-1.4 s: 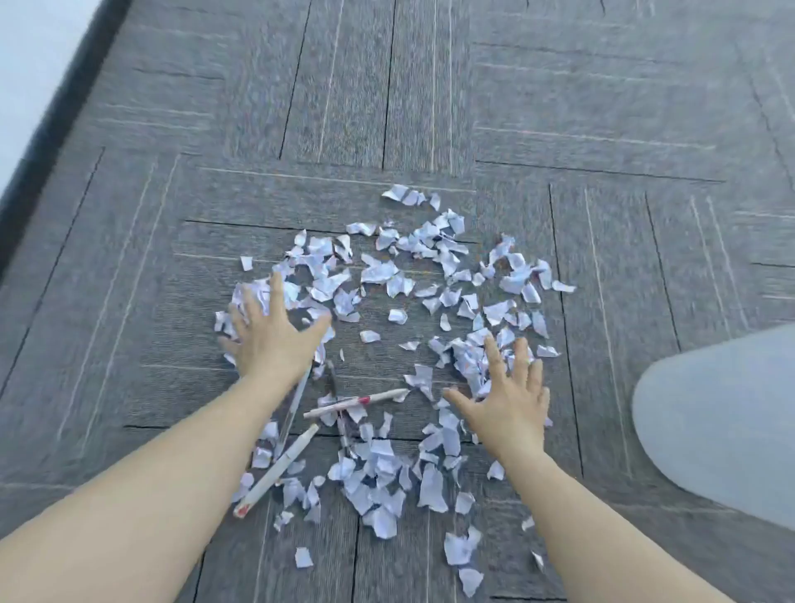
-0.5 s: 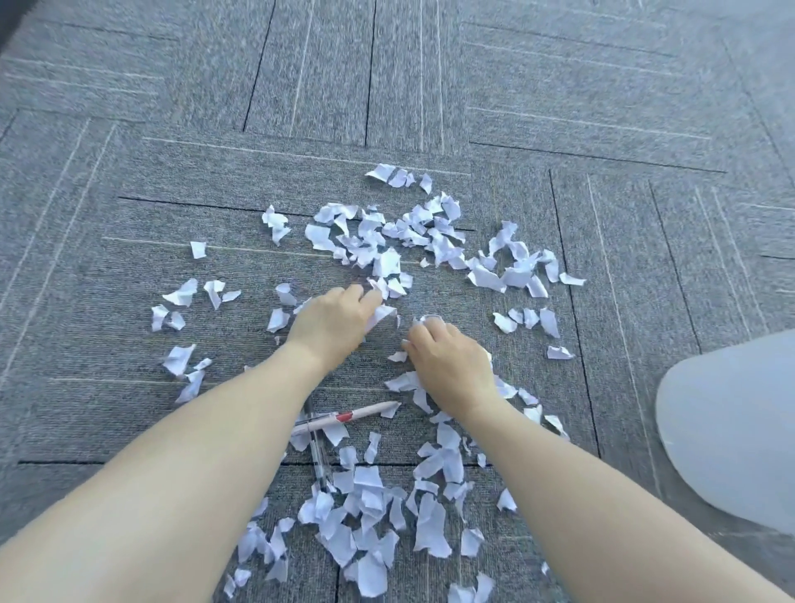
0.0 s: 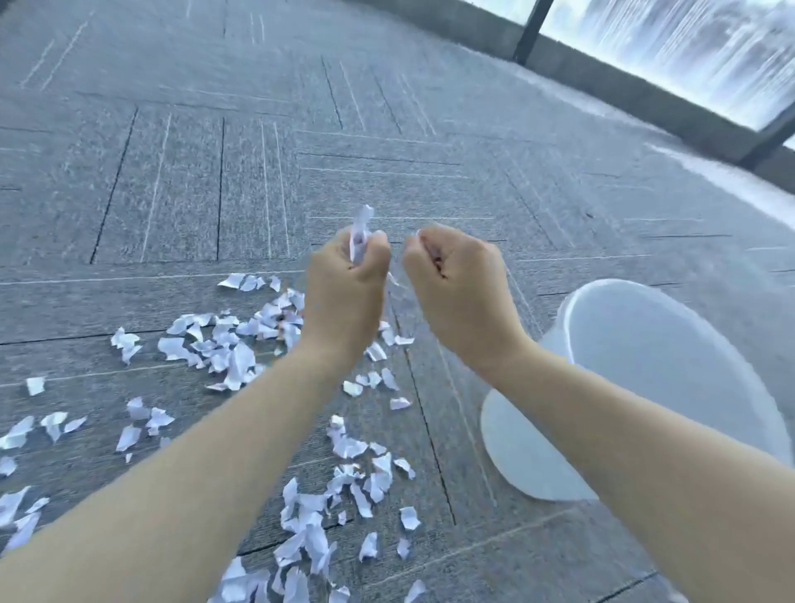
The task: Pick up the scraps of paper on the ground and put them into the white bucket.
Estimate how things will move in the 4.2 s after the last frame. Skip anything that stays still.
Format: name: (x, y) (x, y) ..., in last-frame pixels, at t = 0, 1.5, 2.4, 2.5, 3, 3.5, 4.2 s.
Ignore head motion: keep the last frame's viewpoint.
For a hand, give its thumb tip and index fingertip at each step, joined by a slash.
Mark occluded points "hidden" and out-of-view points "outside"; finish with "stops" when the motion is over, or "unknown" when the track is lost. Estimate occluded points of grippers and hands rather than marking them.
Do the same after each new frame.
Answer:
handful of white paper scraps: (242, 333) (242, 333) (257, 372) (257, 372) (280, 388) (285, 457) (379, 326)
left hand: (383, 234)/(372, 267) (241, 378)/(180, 346) (253, 374)/(207, 329) (255, 374)/(205, 329) (268, 394)/(252, 353) (295, 483)/(284, 412) (374, 311)/(357, 336)
right hand: (412, 236)/(447, 273) (338, 365)/(365, 327) (227, 313)/(228, 280) (234, 315)/(230, 288) (289, 341)/(294, 315) (288, 473)/(286, 431) (383, 322)/(402, 351)

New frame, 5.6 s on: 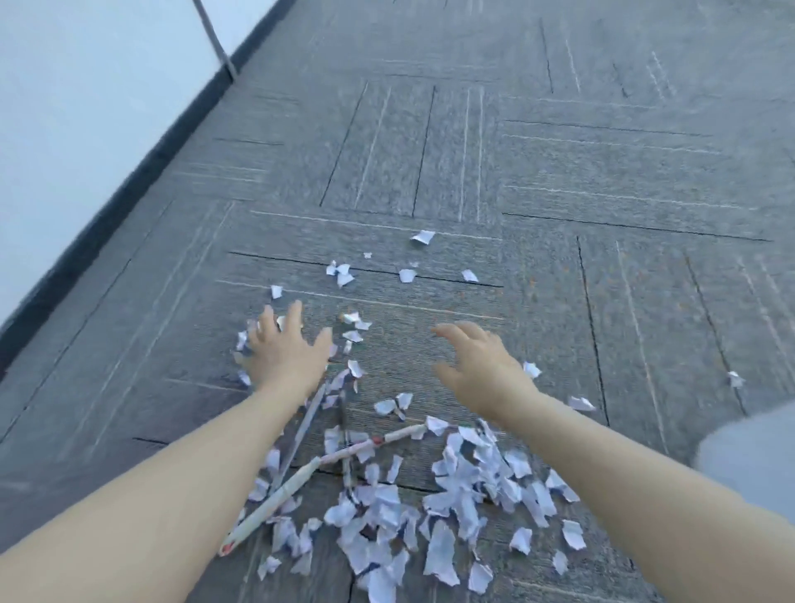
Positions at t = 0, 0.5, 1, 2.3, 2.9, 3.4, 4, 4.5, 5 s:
handful of white paper scraps: (441, 497) (441, 497) (441, 497) (441, 497) (441, 497) (441, 497) (441, 497) (460, 486) (461, 505)
light blue pen: (304, 429) (304, 429) (304, 429) (304, 429) (304, 429) (306, 435) hidden hidden (308, 448)
left hand: (326, 328)/(297, 304) (320, 303)/(285, 273) (310, 312)/(301, 284) (311, 308)/(306, 286) (301, 402)/(290, 357) (323, 377)/(317, 379) (383, 402)/(369, 368) (409, 405)/(389, 418) (462, 601)/(429, 470)
right hand: (436, 358)/(434, 322) (408, 265)/(443, 231) (386, 276)/(377, 270) (366, 310)/(362, 282) (341, 414)/(328, 358) (364, 387)/(364, 386) (413, 382)/(403, 376) (500, 432)/(488, 402) (483, 535)/(467, 464)

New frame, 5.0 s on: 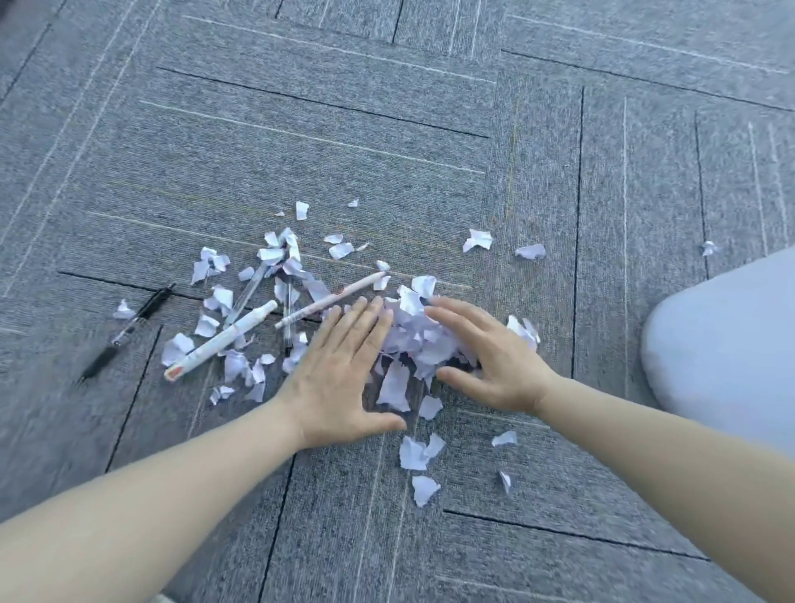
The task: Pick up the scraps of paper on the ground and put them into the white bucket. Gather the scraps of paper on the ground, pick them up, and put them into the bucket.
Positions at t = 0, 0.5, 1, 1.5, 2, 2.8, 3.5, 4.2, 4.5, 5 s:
handful of white paper scraps: (416, 342) (394, 390) (397, 366) (658, 131) hidden hidden hidden hidden hidden hidden
handful of white paper scraps: hidden hidden hidden (471, 381) (471, 381) (471, 381) (471, 381) (454, 399) (443, 391) (429, 367)
left hand: (409, 417)/(385, 308) (423, 428)/(374, 324) (373, 346)/(371, 352) (609, 151)/(605, 173) outside (660, 191)/(701, 210) (386, 346)/(409, 320) (411, 444)/(421, 378) (468, 516)/(431, 394) (401, 376)/(419, 338)
right hand: (434, 364)/(426, 305) (402, 434)/(386, 352) (436, 371)/(422, 363) (612, 176)/(623, 194) outside outside (464, 290)/(455, 263) (486, 392)/(471, 340) (464, 376)/(466, 310) (440, 370)/(423, 324)

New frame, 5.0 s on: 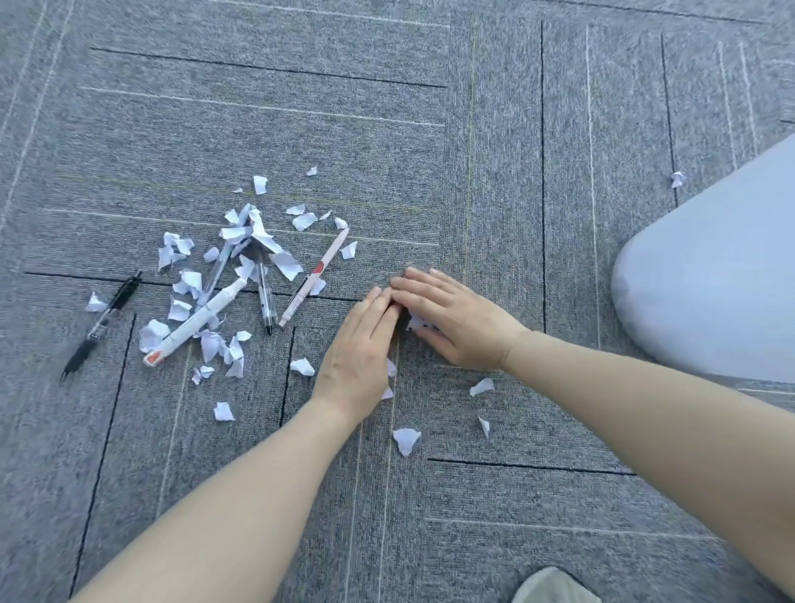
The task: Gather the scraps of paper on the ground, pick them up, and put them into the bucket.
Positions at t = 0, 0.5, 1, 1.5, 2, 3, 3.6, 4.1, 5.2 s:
handful of white paper scraps: (406, 329) (443, 360) (434, 346) (443, 327) (437, 367) (430, 369) (413, 335) (486, 363) outside
left hand: (377, 340)/(390, 302) (422, 427)/(418, 379) (439, 363)/(429, 330) (417, 333)/(400, 335) (391, 357)/(381, 354) (401, 359)/(378, 350) (399, 334)/(390, 314) (448, 339)/(441, 338) outside
right hand: (413, 330)/(393, 287) (464, 441)/(440, 356) (438, 342)/(451, 336) (453, 318)/(480, 305) (480, 349)/(492, 341) (466, 398)/(484, 395) (431, 329)/(440, 322) (528, 385)/(523, 373) outside

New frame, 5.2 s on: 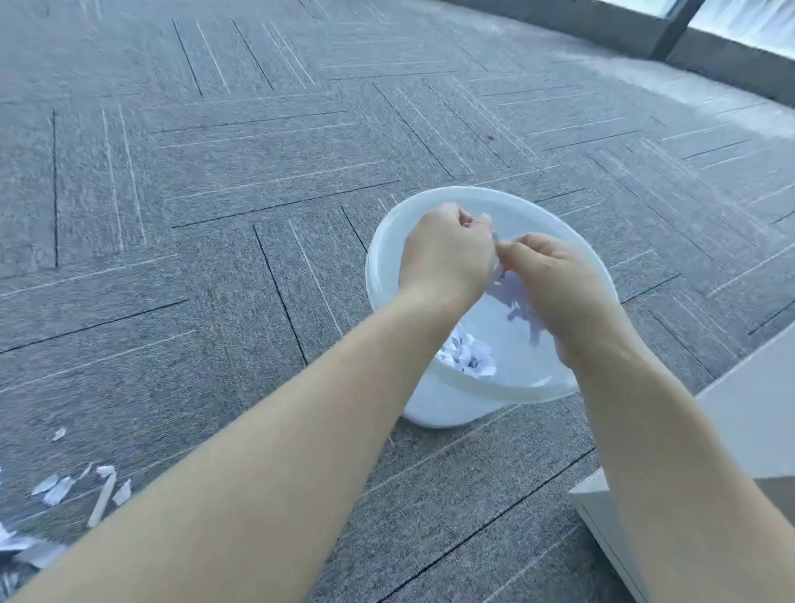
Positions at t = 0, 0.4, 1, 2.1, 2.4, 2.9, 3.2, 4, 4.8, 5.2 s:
handful of white paper scraps: (31, 535) (31, 535) (31, 535) (31, 535) (31, 535) (5, 577) outside outside outside outside
pink pen with red mark: (102, 500) (102, 500) (102, 500) (102, 500) (102, 500) (98, 555) (127, 553) stops
clear pen with dark grip: (10, 601) (10, 601) (10, 601) (10, 601) (10, 601) (10, 601) (10, 601) outside outside outside
left hand: (481, 211)/(484, 241) (321, 239)/(352, 262) outside outside outside outside outside outside outside outside
right hand: (495, 248)/(496, 266) (352, 284)/(351, 301) (327, 544)/(325, 536) outside outside (15, 562)/(28, 535) (31, 523)/(49, 535) (35, 543)/(50, 544) outside outside

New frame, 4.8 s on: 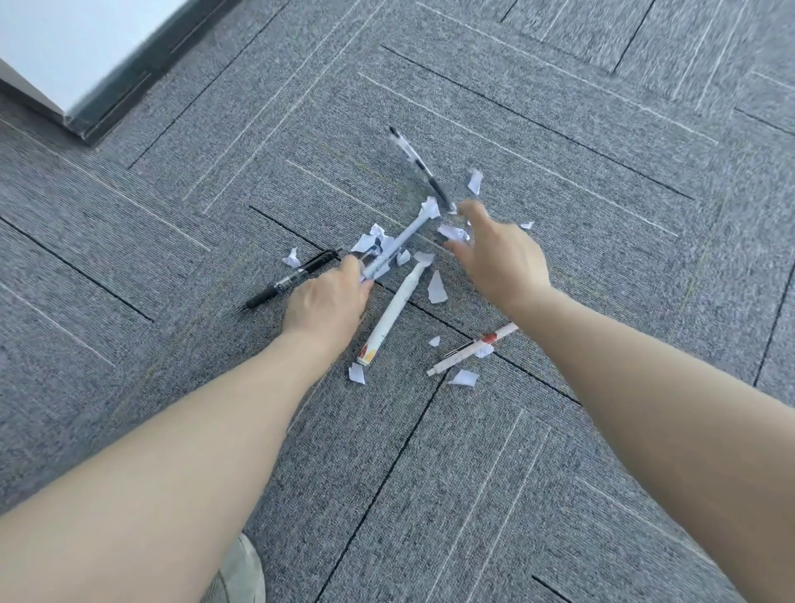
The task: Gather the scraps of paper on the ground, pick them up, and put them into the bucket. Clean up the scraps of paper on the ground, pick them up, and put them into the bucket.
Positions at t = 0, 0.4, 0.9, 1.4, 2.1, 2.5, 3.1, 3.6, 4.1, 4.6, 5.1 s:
handful of white paper scraps: (410, 249) (400, 252) (402, 254) (408, 269) (427, 265) (418, 253) (424, 224) (441, 197) (455, 205) outside outside
left hand: (369, 273)/(351, 279) (352, 251)/(336, 264) (380, 257)/(386, 225) (352, 270)/(341, 284) (393, 269)/(380, 275) (370, 257)/(357, 272) (382, 221)/(375, 204) (397, 189)/(382, 195) (396, 198)/(388, 209) outside outside
right hand: (455, 239)/(466, 207) (449, 241)/(456, 241) (412, 267)/(413, 243) (463, 278)/(459, 278) (456, 256)/(467, 259) (456, 245)/(457, 249) (459, 215)/(475, 185) (497, 192)/(491, 182) (502, 199)/(496, 207) unknown

